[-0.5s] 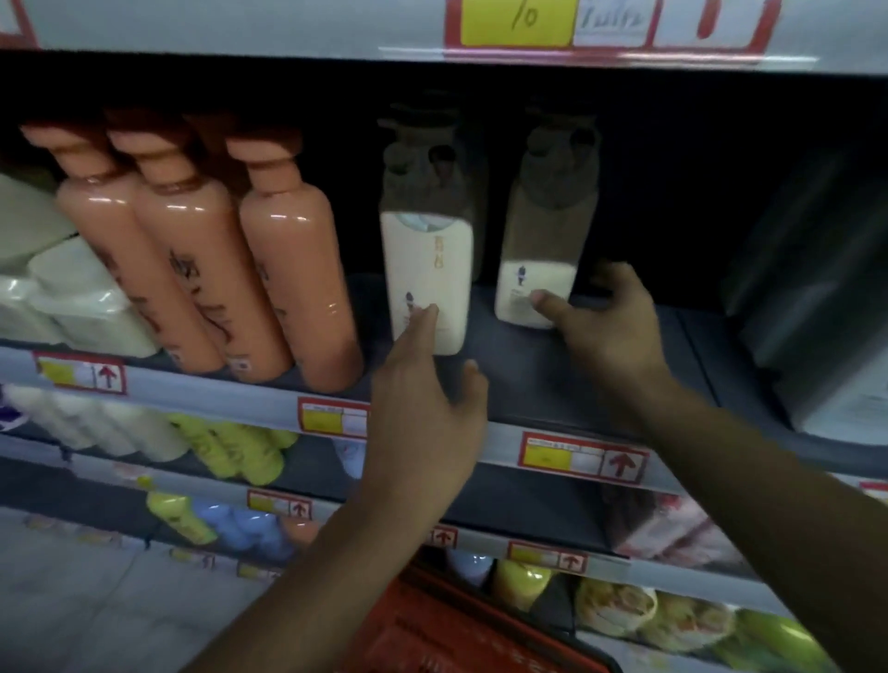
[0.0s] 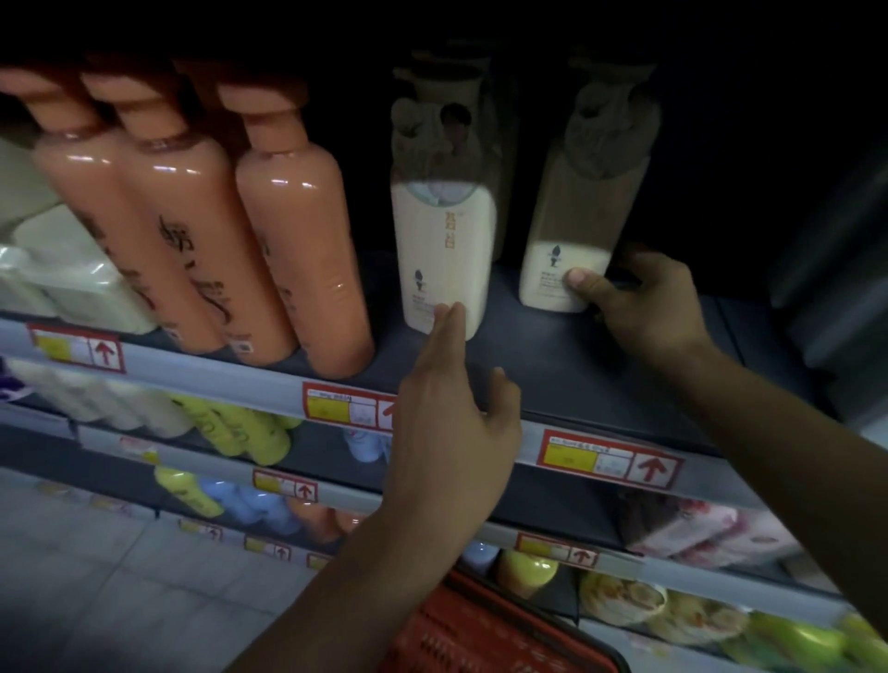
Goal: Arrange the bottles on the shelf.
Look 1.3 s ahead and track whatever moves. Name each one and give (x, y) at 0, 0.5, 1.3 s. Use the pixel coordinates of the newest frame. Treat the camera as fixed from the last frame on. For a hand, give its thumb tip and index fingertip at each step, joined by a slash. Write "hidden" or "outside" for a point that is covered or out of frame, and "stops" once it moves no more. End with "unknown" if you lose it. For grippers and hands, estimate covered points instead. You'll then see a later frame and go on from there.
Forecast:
left hand: (495, 366)/(460, 304) (475, 336)/(423, 280) (481, 307)/(404, 260)
right hand: (571, 270)/(587, 257) (562, 289)/(607, 255) (547, 323)/(598, 260)

